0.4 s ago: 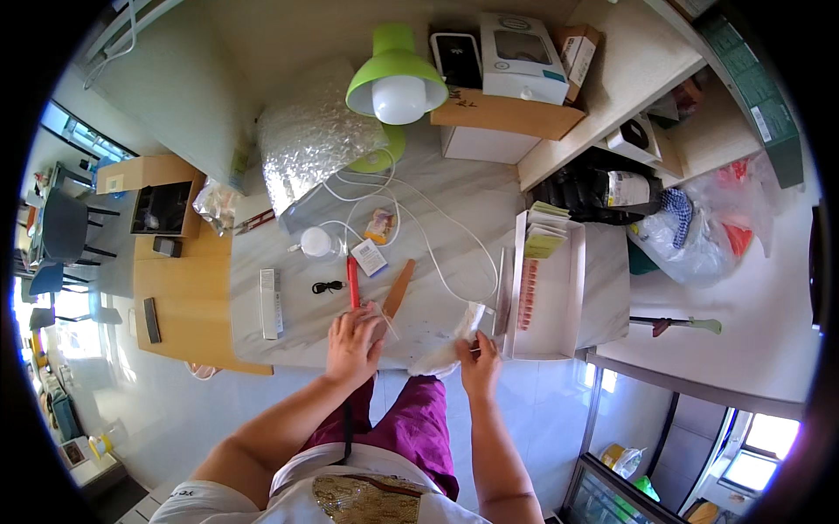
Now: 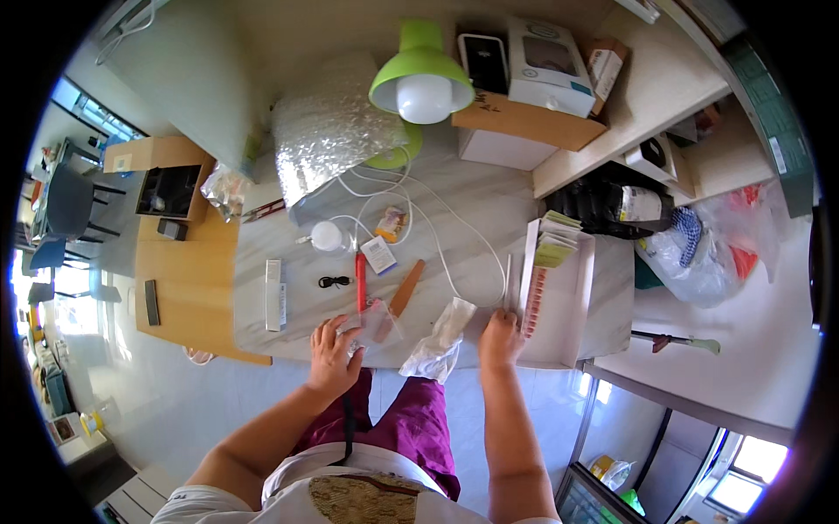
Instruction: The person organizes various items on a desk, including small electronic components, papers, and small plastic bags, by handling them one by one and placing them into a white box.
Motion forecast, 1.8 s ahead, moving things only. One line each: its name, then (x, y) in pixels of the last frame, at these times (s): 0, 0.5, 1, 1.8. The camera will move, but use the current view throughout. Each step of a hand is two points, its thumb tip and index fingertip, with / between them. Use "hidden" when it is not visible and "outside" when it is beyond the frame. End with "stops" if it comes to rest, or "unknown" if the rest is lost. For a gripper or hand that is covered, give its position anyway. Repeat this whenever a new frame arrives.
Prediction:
small wrapper scrap: hidden (495, 310) (315, 389) (179, 356)
left hand: (359, 352)/(358, 330) (368, 364)/(369, 345) (308, 394)/(315, 384) (180, 359)/(183, 356)
right hand: (497, 321)/(498, 318) (500, 309)/(503, 308) (318, 387)/(320, 385) (187, 400)/(194, 397)

